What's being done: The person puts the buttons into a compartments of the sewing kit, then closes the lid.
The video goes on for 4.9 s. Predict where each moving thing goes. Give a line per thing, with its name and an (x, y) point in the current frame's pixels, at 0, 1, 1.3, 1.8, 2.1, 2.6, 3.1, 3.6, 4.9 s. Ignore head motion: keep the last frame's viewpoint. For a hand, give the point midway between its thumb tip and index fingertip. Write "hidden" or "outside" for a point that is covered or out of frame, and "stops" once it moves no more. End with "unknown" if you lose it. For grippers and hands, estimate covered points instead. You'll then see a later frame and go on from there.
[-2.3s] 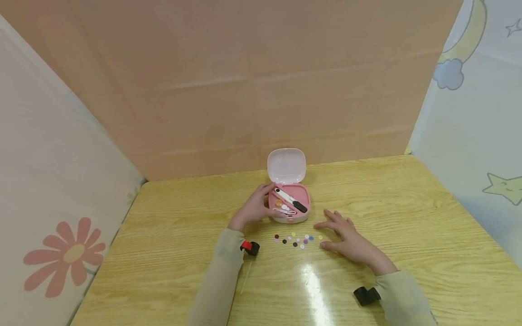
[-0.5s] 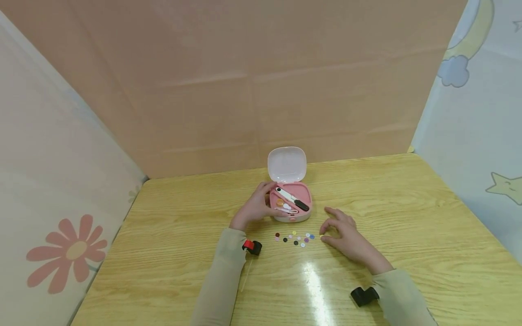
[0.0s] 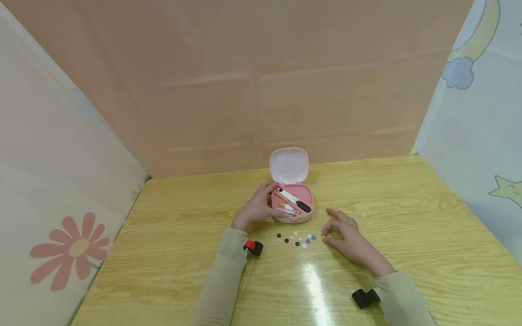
right hand: (329, 241) (330, 243) (330, 242) (331, 240) (331, 237) (331, 232) (331, 221) (329, 210) (317, 194)

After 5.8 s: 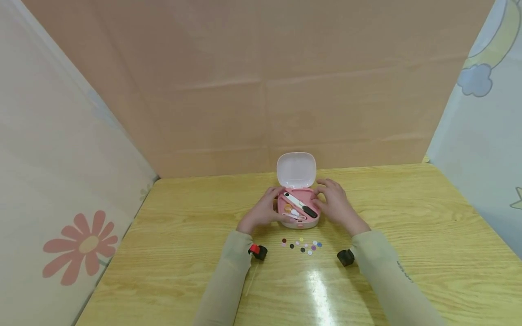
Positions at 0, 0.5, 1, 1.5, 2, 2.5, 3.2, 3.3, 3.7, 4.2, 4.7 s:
right hand: (318, 202) (317, 201) (318, 200) (322, 198) (326, 202) (331, 209) (333, 219) (333, 219) (332, 224) (331, 228) (328, 234)

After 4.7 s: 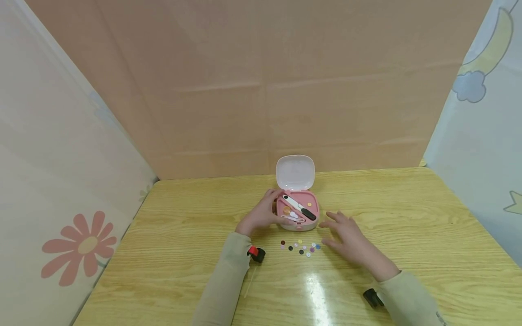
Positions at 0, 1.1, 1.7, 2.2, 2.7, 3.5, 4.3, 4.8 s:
right hand: (327, 236) (324, 242) (324, 244) (324, 246) (324, 248) stops

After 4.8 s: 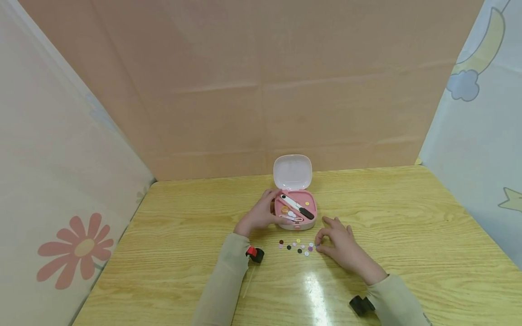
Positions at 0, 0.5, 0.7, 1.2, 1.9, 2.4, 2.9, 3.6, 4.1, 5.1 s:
right hand: (322, 249) (323, 250) (322, 248) (324, 247) (326, 241) (327, 230) (324, 218) (318, 206) (315, 203) (313, 204)

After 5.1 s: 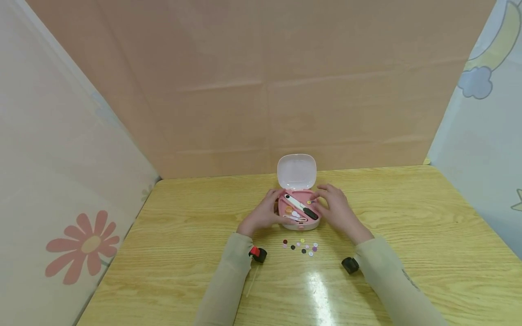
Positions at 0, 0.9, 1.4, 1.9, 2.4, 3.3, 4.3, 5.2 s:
right hand: (317, 204) (319, 217) (323, 224) (323, 237) (323, 243) (320, 242) (317, 246) (322, 251)

